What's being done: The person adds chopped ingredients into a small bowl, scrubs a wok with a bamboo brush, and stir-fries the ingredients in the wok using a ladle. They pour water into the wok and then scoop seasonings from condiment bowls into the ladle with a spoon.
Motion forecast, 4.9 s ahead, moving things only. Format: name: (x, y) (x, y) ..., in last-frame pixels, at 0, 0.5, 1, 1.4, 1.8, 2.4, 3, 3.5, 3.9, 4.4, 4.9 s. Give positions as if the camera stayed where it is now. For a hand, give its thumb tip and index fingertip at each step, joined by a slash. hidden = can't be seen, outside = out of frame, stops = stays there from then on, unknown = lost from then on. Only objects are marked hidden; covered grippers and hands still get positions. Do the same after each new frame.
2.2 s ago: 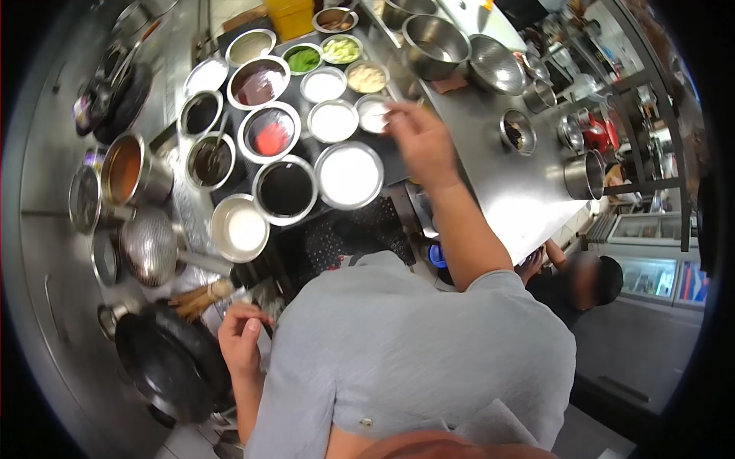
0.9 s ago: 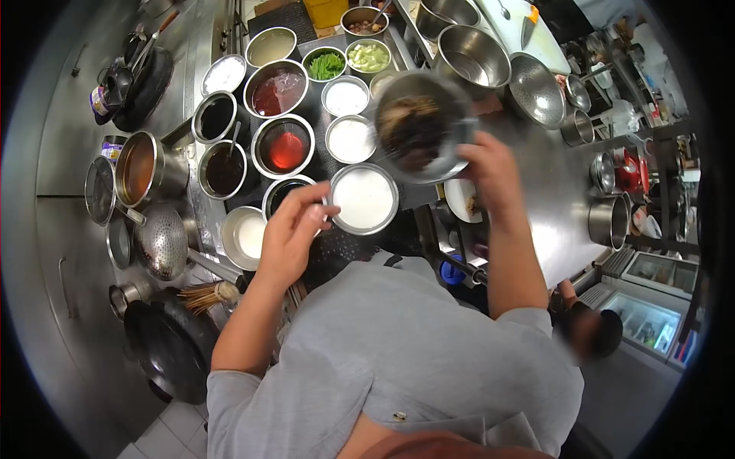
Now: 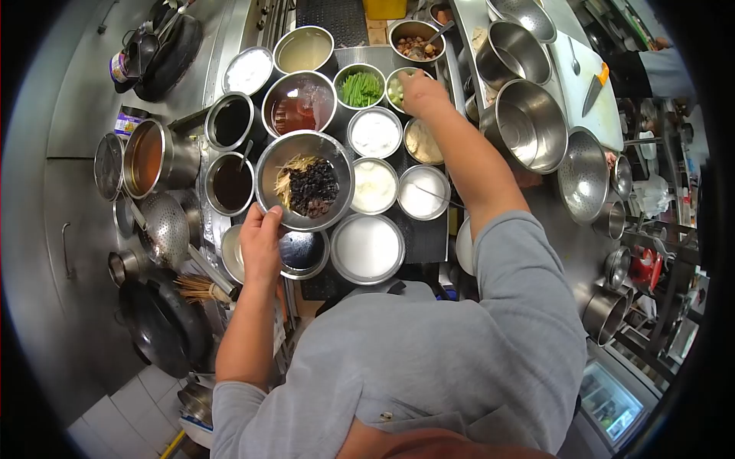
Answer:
small steel ingredient bowl: (304, 180) (337, 129) (373, 108) (369, 106) (346, 114) (368, 104) (346, 116) (349, 108) (354, 90) (355, 86) (342, 80)
metal serving spoon: (434, 38) (434, 38) (434, 38) (434, 38) (434, 38) (434, 38) (424, 50) (423, 54) (412, 52) (400, 54) (403, 54)
steel pot of fried garlic cloves: (417, 42) (417, 42) (417, 42) (417, 42) (417, 42) (417, 42) (417, 42) (410, 46) (403, 46) (387, 48) (388, 48)
left hand: (274, 206)/(278, 203) (310, 147)/(312, 154) (347, 117)/(349, 125) (343, 120)/(347, 125) (323, 131)/(327, 133) (344, 114)/(349, 119) (323, 133)/(326, 135) (326, 123)/(329, 128) (335, 103)/(337, 108) (336, 99)/(338, 104) (324, 93)/(327, 98)
right hand: (406, 95)/(405, 79) (418, 89)/(411, 77) (381, 95)/(370, 85) (393, 79)/(364, 68) (410, 97)/(406, 83) (373, 87)/(371, 74) (430, 37)/(433, 38) (430, 47)/(435, 49) (423, 48)/(423, 50) (412, 49)/(411, 50) (413, 55)/(411, 53)

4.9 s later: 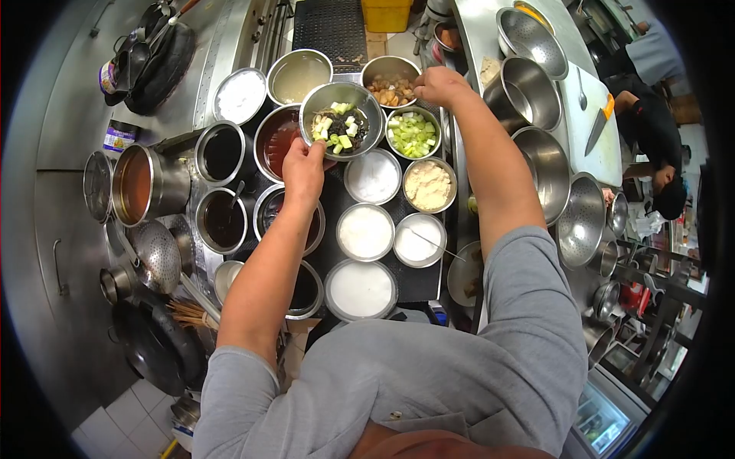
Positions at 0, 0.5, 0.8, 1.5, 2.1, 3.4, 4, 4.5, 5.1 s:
small steel ingredient bowl: (341, 120) (348, 104) (347, 102) (317, 120) (334, 103) (312, 135) (317, 123) (324, 110) (345, 111)
metal serving spoon: (407, 87) (389, 64) (380, 55) (398, 87) (410, 68) (401, 95) (395, 91) (410, 79) (394, 51)
left hand: (322, 139)/(324, 142) (328, 121)/(331, 123) (327, 120)/(329, 120) (296, 142)/(300, 149) (314, 123)/(316, 127) (294, 160)/(296, 168) (299, 146)/(299, 154) (306, 132)/(308, 138) (325, 133)/(328, 132)
right hand: (419, 92)/(416, 88) (420, 65)/(415, 59) (416, 56)/(411, 54) (411, 89)/(409, 87) (434, 65)/(427, 62) (419, 93)/(414, 90) (406, 94)/(400, 90) (429, 74)/(427, 72) (435, 69)/(424, 59)

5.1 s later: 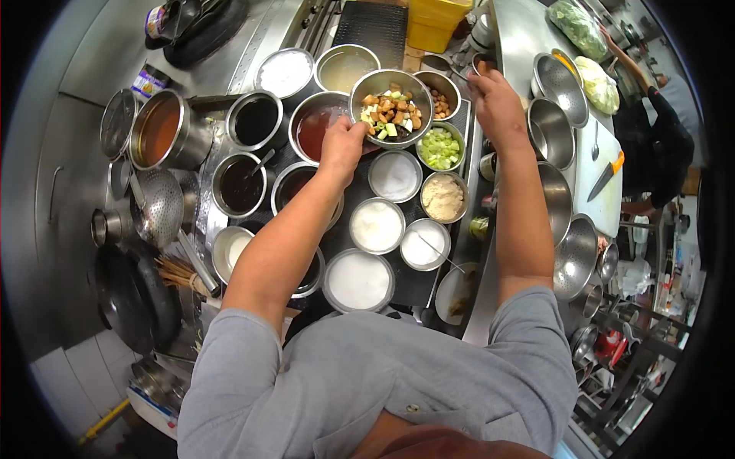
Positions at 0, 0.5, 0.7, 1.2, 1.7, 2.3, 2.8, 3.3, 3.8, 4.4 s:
small steel ingredient bowl: (390, 109) (222, 290) (194, 348) (197, 401) (196, 391) (196, 391) (192, 385) (191, 376) (160, 320) (159, 217)
left hand: (368, 123)/(370, 123) (220, 309)/(226, 306) (200, 369)/(201, 365) (203, 418)/(203, 416) (201, 408)/(201, 404) (202, 408)/(202, 403) (200, 403)/(199, 398) (199, 394)/(197, 390) (175, 327)/(180, 326) (202, 366)/(204, 361)
right hand: (477, 92)/(470, 81) (444, 78)/(439, 70) (229, 306)/(227, 302) (258, 259)/(261, 258) (260, 264)/(262, 253) (261, 255)/(263, 248) (245, 253)/(248, 247) (262, 286)/(264, 282) (172, 308)/(180, 310) (172, 204)/(178, 207)

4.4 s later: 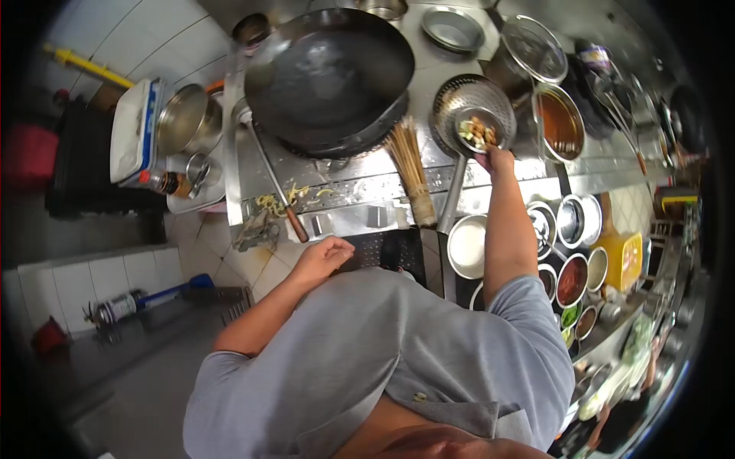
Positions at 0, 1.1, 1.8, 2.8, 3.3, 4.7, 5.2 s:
long steel ladle with wooden grip: (269, 170) (260, 160) (262, 164) (349, 55) (473, 47) (459, 49) (416, 107)
left hand: (347, 252)/(350, 248) (277, 181)/(274, 186) (279, 185)/(275, 187) (338, 123)/(333, 93) (293, 247)/(292, 232) (344, 150)/(345, 140) (340, 150)/(340, 149)
right hand: (489, 142)/(484, 147) (341, 240)/(339, 230) (355, 319)/(342, 319) (342, 132)/(344, 121) (470, 67)/(477, 68) (480, 65)/(467, 66) (452, 178)/(445, 162)

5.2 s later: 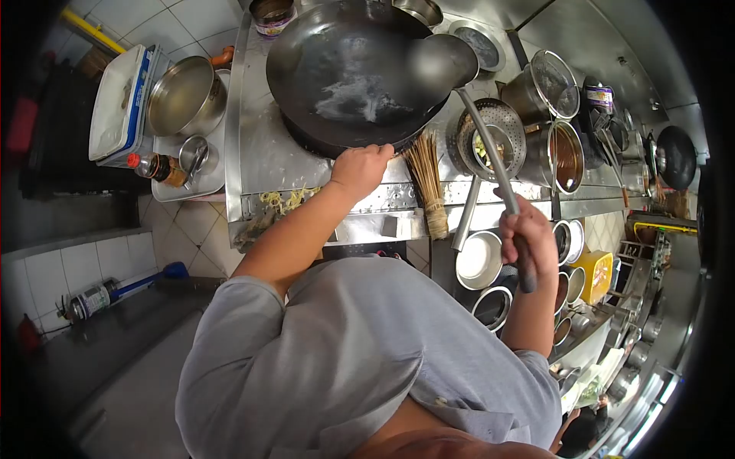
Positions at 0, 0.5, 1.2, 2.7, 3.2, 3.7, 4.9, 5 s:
long steel ladle with wooden grip: (485, 143) (484, 109) (499, 81) (303, 173) stops
bamboo wok brush: (428, 186) (428, 186) (428, 186) (428, 186) (428, 178) (412, 83) (379, 105) (367, 77)
left hand: (380, 161)/(380, 160) (376, 183)/(385, 169) (335, 227)/(335, 219) (294, 236)/(292, 228) (341, 206)/(341, 193) (385, 160)/(380, 158) (382, 164)/(382, 152) (379, 161)/(380, 149)
right hand: (511, 217)/(496, 197) (485, 142)/(497, 124) (511, 88)/(502, 88) (347, 230)/(331, 203) (431, 208)/(442, 196) (444, 138)/(437, 86) (404, 111)/(399, 100) (395, 91)/(395, 80)

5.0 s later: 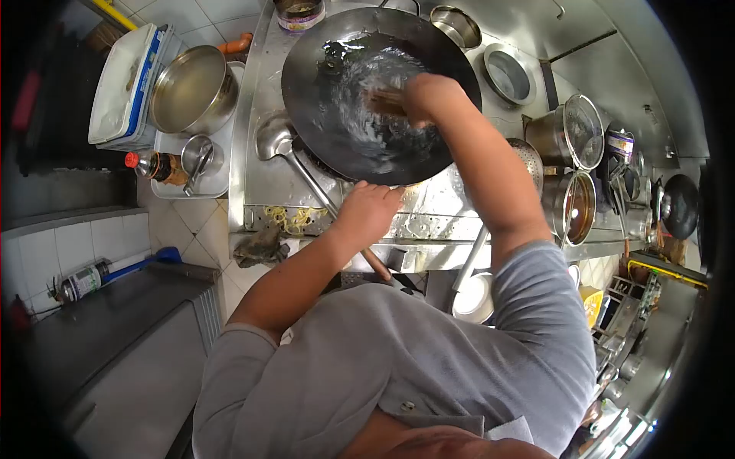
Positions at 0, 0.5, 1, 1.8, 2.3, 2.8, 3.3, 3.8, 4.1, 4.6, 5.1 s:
bamboo wok brush: (397, 103) (376, 76) (367, 84) (429, 110) (405, 113) (407, 146) (422, 125) (428, 121) (366, 111) (371, 110) (372, 126)
right hand: (427, 129)/(428, 115) (399, 111)/(397, 91) (394, 118)/(393, 103) (459, 138)/(450, 120) (426, 138)/(407, 109) (439, 165)/(438, 158) (442, 142)/(437, 133) (456, 148)/(448, 135) (380, 137)/(380, 133) (397, 141)/(388, 121) (400, 166)/(395, 144)

